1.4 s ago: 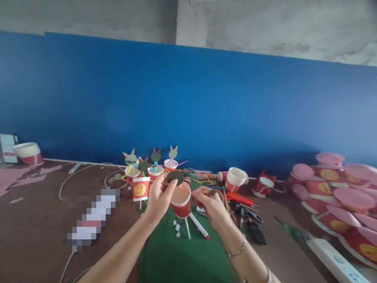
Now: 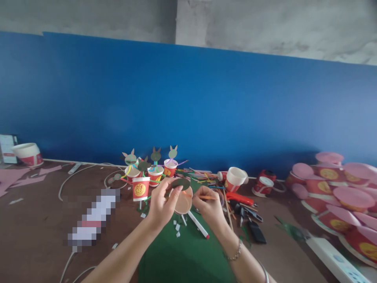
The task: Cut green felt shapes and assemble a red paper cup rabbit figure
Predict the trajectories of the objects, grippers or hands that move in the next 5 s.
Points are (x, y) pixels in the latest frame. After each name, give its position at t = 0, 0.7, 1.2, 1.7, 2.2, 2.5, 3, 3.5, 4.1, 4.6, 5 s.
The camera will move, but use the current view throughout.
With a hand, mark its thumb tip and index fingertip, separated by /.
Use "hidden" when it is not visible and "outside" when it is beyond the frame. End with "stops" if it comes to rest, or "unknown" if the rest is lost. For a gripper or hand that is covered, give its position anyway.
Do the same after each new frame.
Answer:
red paper cup rabbit figure: (183, 201) (180, 214) (181, 220) (179, 222) (178, 228) (177, 232) (176, 230) (169, 232) (169, 230) (171, 235) (171, 235)
left hand: (179, 187)/(179, 182) (183, 184)/(183, 180) (186, 188)/(187, 186) (186, 189)/(187, 187) (189, 193)/(189, 189) (191, 196)/(189, 192) (185, 193)/(184, 195) (173, 199)/(172, 201) (172, 197)/(172, 196) (192, 209)/(194, 193) (185, 203)/(188, 195)
right hand: (193, 197)/(196, 202) (190, 195)/(189, 195) (191, 192)/(188, 192) (188, 196)/(188, 205) (188, 196)/(187, 201) (188, 196)/(193, 205) (190, 197)/(184, 202) (194, 213)/(189, 214) (192, 214)/(189, 216) (190, 199)/(191, 195) (199, 191)/(197, 194)

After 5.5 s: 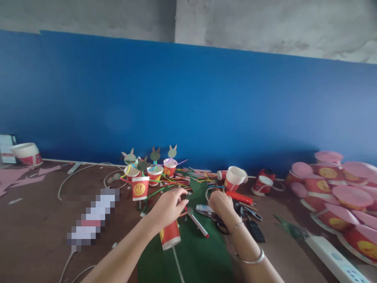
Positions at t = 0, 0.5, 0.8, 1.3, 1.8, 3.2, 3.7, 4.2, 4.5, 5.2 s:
thin roll of tape: (213, 193) (192, 191) (190, 188) (189, 188) (190, 188) (191, 189) (193, 188) (192, 189) (194, 193) (204, 194)
left hand: (187, 201)/(189, 195) (187, 204)/(191, 185) (188, 202)/(192, 184) (187, 201)/(191, 193) (178, 192)/(183, 192) (183, 195)/(183, 198) (182, 198)/(183, 199) (182, 197)/(183, 201) (182, 196)/(184, 199) (179, 183)/(184, 193)
right hand: (213, 199)/(211, 201) (194, 191)/(188, 192) (191, 193)/(186, 189) (190, 195)/(185, 194) (188, 194)/(186, 196) (189, 196)/(188, 201) (192, 201)/(188, 206) (191, 201)/(188, 203) (189, 197)/(188, 201) (203, 197)/(200, 198)

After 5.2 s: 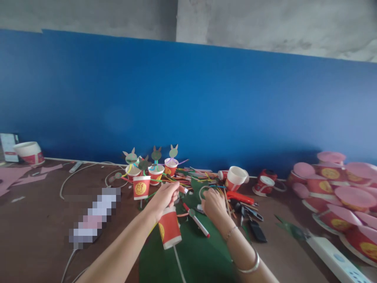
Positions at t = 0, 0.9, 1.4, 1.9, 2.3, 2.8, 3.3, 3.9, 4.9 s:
left hand: (181, 182)/(185, 192) (179, 179)/(185, 192) (182, 181)/(188, 193) (185, 185)/(190, 192) (186, 188)/(191, 193) (188, 194)/(187, 196) (186, 195)/(186, 199) (184, 194)/(183, 199) (183, 197)/(184, 201)
right hand: (204, 197)/(201, 198) (186, 198)/(184, 199) (183, 199)/(182, 202) (184, 200)/(183, 203) (186, 200)/(184, 197) (190, 193)/(189, 196) (191, 191)/(188, 193) (189, 194)/(185, 197) (190, 197)/(188, 201)

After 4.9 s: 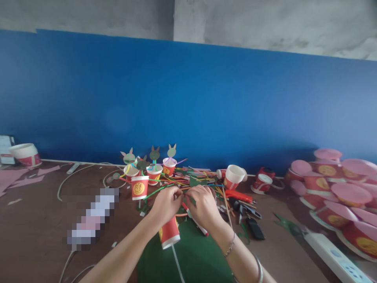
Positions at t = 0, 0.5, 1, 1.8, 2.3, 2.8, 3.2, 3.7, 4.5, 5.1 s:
left hand: (181, 196)/(183, 201) (181, 196)/(182, 201) (177, 193)/(179, 197) (177, 194)/(179, 197) (177, 194)/(180, 197) (179, 194)/(180, 196) (179, 192)/(181, 196) (183, 193)/(183, 195) (179, 195)/(179, 198) (172, 178)/(174, 178)
right hand: (188, 196)/(186, 200) (188, 196)/(187, 202) (200, 195)/(198, 197) (189, 201)/(189, 199) (188, 201)/(188, 198) (190, 198)/(190, 199) (193, 195)/(192, 196) (189, 190)/(189, 195) (186, 195)/(184, 192) (173, 212)/(174, 214)

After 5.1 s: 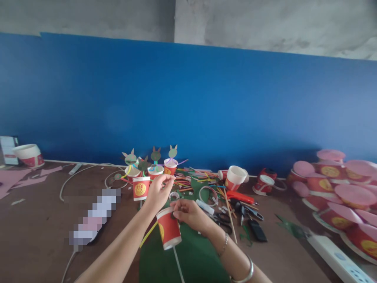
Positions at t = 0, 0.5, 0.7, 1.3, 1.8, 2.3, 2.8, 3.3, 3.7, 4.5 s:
red paper cup rabbit figure: (169, 229) (190, 199) (191, 196) (185, 207) (186, 222) (191, 224) (192, 225) (193, 225) (192, 226) (183, 222)
left hand: (173, 179)/(175, 179) (166, 180)/(167, 174) (177, 192)/(177, 184) (180, 183)/(184, 184) (187, 192)/(187, 194) (188, 197)/(189, 196) (189, 198)/(189, 197) (190, 199)/(188, 198) (191, 194)/(188, 197) (181, 189)/(179, 193)
right hand: (174, 213)/(176, 215) (198, 188)/(200, 191) (203, 186)/(203, 188) (195, 197)/(197, 199) (192, 191)/(192, 192) (190, 194)/(190, 193) (191, 194)/(191, 195) (191, 194)/(192, 197) (191, 195)/(191, 197) (205, 244)/(214, 240)

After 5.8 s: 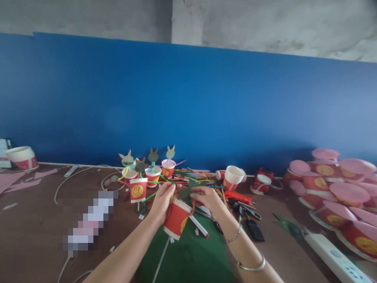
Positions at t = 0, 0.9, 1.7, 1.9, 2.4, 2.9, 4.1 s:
red paper cup rabbit figure: (177, 219) (183, 219) (186, 230) (188, 229) (194, 226) (195, 225) (190, 221)
left hand: (177, 185)/(175, 188) (183, 190)/(182, 192) (185, 196)/(182, 202) (185, 196)/(182, 203) (186, 195)/(179, 206) (185, 194)/(177, 206) (181, 190)/(176, 202)
right hand: (190, 194)/(191, 190) (193, 193)/(196, 195) (192, 198)/(196, 201) (192, 197)/(193, 199) (192, 194)/(190, 197) (192, 193)/(198, 200) (192, 191)/(191, 197)

